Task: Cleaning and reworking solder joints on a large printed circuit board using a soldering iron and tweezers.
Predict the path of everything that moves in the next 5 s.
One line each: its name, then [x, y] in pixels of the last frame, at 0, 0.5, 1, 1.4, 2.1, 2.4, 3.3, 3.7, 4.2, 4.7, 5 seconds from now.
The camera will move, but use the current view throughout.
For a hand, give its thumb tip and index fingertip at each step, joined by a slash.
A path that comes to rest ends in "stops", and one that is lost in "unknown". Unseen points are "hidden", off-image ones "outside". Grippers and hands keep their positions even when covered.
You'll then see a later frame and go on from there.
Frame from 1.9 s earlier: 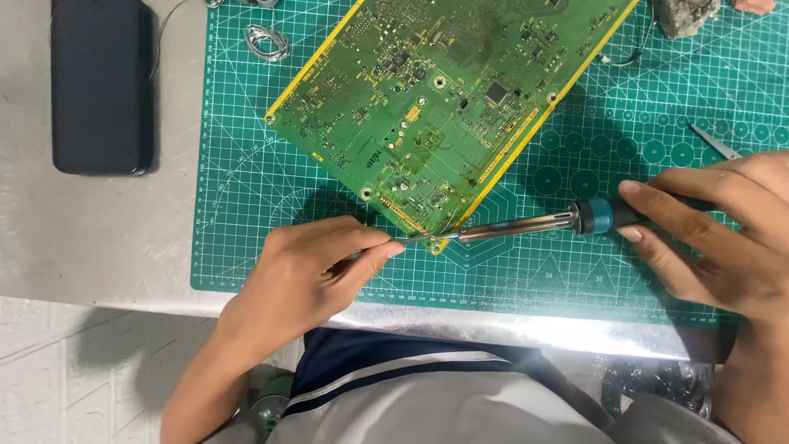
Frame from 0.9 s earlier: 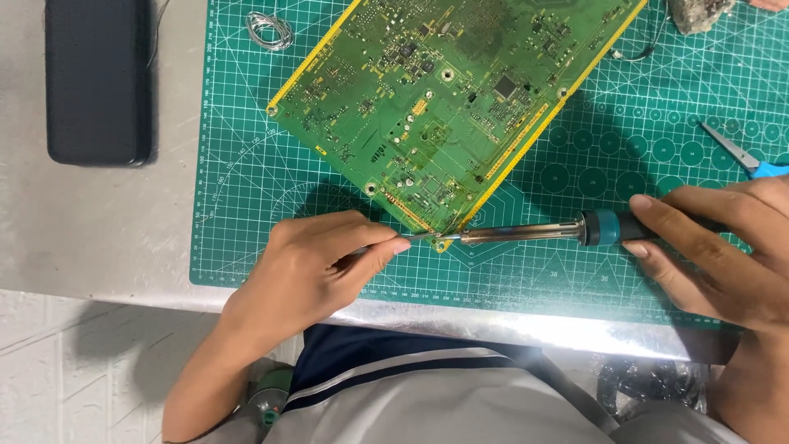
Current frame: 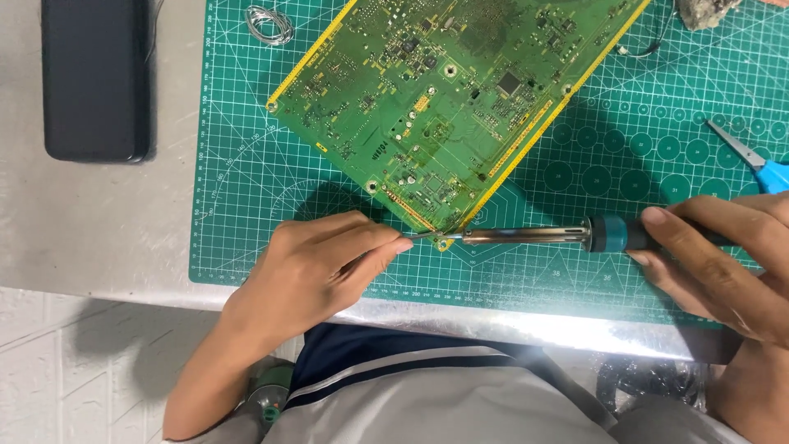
metal tweezers: [383, 243] [383, 244] [384, 244] [384, 244] [383, 246] [369, 255] [364, 249] [372, 244] [375, 242] [366, 248] [355, 257]
left hand: [399, 254]/[402, 241] [399, 254]/[402, 241] [399, 254]/[402, 241] [398, 253]/[398, 242] [399, 256]/[391, 248] [389, 263]/[386, 248] [385, 254]/[381, 248] [392, 247]/[386, 252] [396, 247]/[396, 243] [386, 251]/[380, 252] [374, 263]/[375, 258]
right hand: [646, 258]/[643, 218] [649, 257]/[649, 218] [652, 258]/[645, 221] [660, 281]/[647, 231] [659, 274]/[656, 231] [662, 273]/[660, 229] [667, 264]/[659, 221] [664, 266]/[660, 222] [659, 269]/[654, 225] [660, 269]/[657, 222] [660, 281]/[657, 226]

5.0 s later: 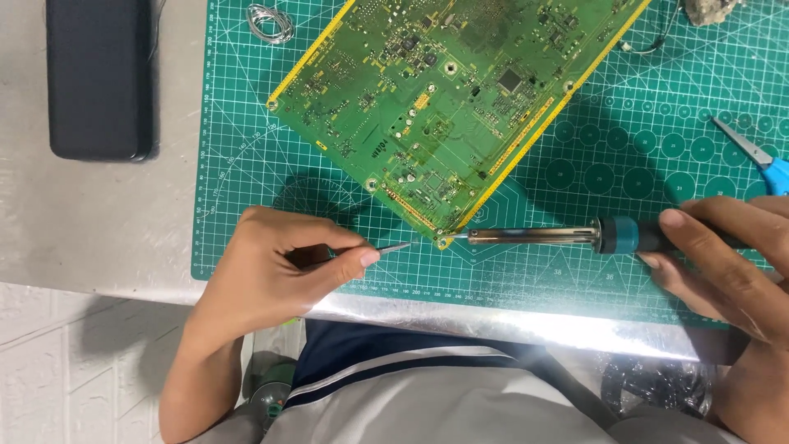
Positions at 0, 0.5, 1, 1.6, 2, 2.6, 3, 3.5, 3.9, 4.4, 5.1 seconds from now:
metal tweezers: [353, 255] [360, 250] [361, 251] [379, 240] [380, 241] [380, 243] [381, 244] [381, 246] stops
left hand: [372, 260]/[373, 256] [378, 254]/[378, 251] [380, 254]/[380, 250] [399, 244]/[396, 245] [398, 244]/[400, 244] [400, 245]/[402, 244] [403, 247]/[405, 244] [403, 249]/[405, 245] [405, 251]/[405, 245] [405, 251]/[400, 251] [403, 251]/[401, 251]
right hand: [663, 279]/[660, 224] [669, 274]/[657, 225] [665, 265]/[658, 223] [663, 272]/[656, 226] [659, 274]/[651, 228] [662, 277]/[652, 228] [659, 272]/[650, 227] [671, 288]/[651, 237] stops

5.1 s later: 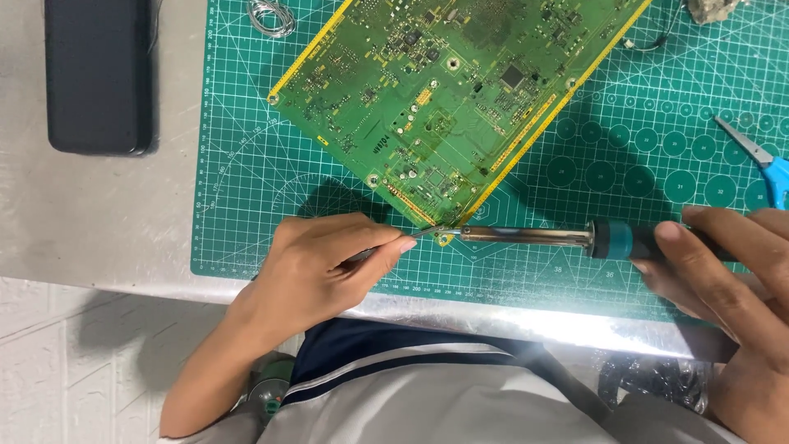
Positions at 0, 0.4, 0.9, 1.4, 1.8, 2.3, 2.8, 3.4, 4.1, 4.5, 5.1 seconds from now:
teal and black soldering iron: [608, 239] [606, 239] [619, 238] [623, 236] [624, 236] [624, 235] [628, 237] [621, 241] stops
metal tweezers: [387, 244] [386, 244] [384, 244] [362, 253] [333, 221] [348, 199] [368, 197] stops
left hand: [405, 245]/[403, 246] [404, 247]/[403, 245] [404, 247]/[403, 244] [386, 261]/[386, 244] [358, 210]/[364, 227] [378, 197]/[379, 218] [396, 199]/[394, 202] [394, 191]/[394, 204] [392, 191]/[392, 203] [389, 188]/[393, 201] [387, 185]/[390, 203]
right hand: [663, 274]/[651, 235] [662, 269]/[652, 234] [671, 290]/[669, 237] [670, 285]/[667, 231] [674, 282]/[674, 233] [677, 284]/[673, 225] [675, 279]/[677, 225] [670, 291]/[667, 236] [666, 290]/[653, 234] [672, 308]/[669, 219] [663, 286]/[662, 231]

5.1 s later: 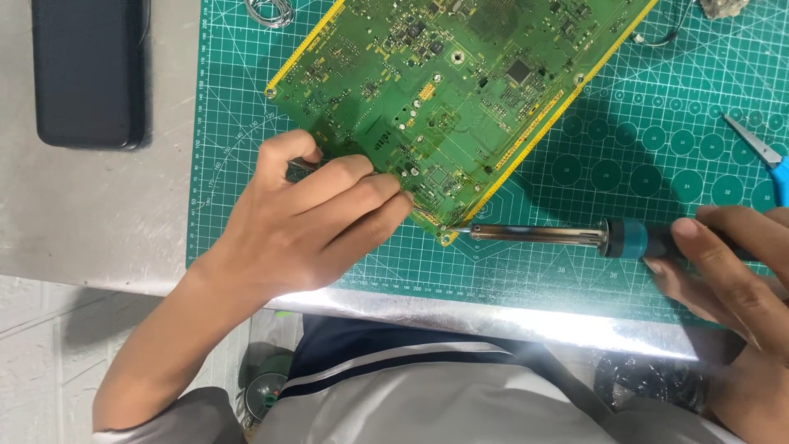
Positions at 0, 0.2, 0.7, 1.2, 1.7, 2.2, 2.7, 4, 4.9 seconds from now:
left hand: [389, 184]/[392, 202] [385, 183]/[391, 206] [385, 183]/[391, 206] [392, 183]/[390, 204] [390, 182]/[392, 204] [389, 184]/[391, 206] [389, 179]/[389, 205] [398, 191]/[393, 207] [398, 198]/[394, 209]

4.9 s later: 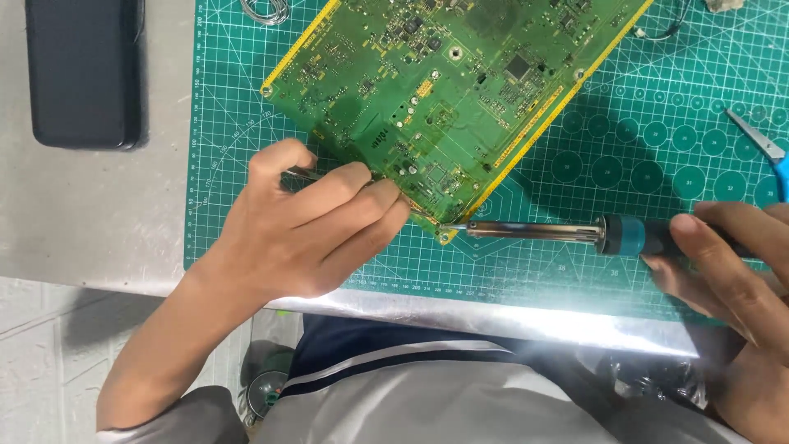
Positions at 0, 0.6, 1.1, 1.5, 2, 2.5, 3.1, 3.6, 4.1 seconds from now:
teal and black soldering iron: [619, 234] [619, 233] [619, 232] [619, 232] [620, 232] [620, 232] [624, 230] outside outside
metal tweezers: [364, 195] [364, 194] [364, 194] [364, 194] [363, 194] [364, 194] [364, 189] [302, 185] [265, 177]
left hand: [395, 198]/[391, 208] [393, 197]/[389, 208] [390, 192]/[389, 208] [394, 193]/[389, 208] [393, 195]/[388, 210] [394, 193]/[389, 208] [393, 188]/[394, 197] [314, 189]/[324, 171] [275, 186]/[285, 167]
right hand: [666, 282]/[666, 227] [674, 281]/[660, 228] [669, 284]/[667, 228] [674, 287]/[664, 227] [672, 281]/[666, 226] [671, 278]/[661, 222] [674, 275]/[667, 219] outside outside

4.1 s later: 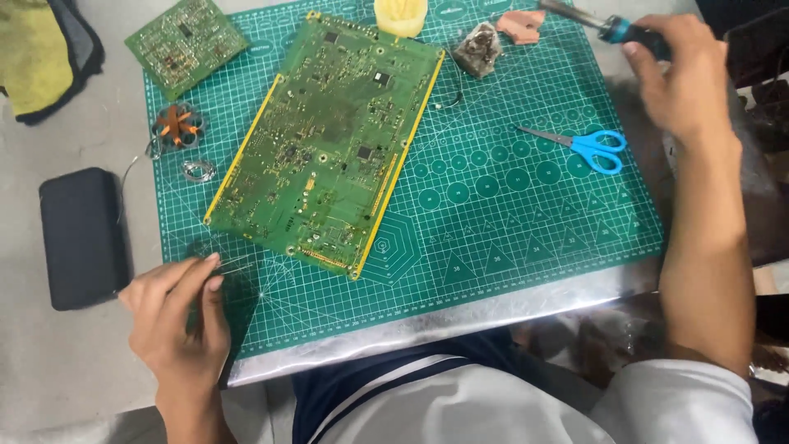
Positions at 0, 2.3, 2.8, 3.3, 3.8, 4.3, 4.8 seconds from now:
teal and black soldering iron: [616, 30] hidden [567, 46] stops
metal tweezers: [203, 271] [202, 261] [195, 265] [160, 277] [180, 262] [147, 240] [173, 205]
large green circuit board with yellow edges: [335, 141] [335, 141] [335, 141] [335, 141] [324, 138] [310, 151] [318, 176]
left hand: [212, 275]/[215, 261] [208, 262]/[214, 251] [207, 262]/[209, 248] [170, 279]/[174, 260] [189, 265]/[212, 253] [163, 240]/[174, 231] [184, 200]/[197, 197]

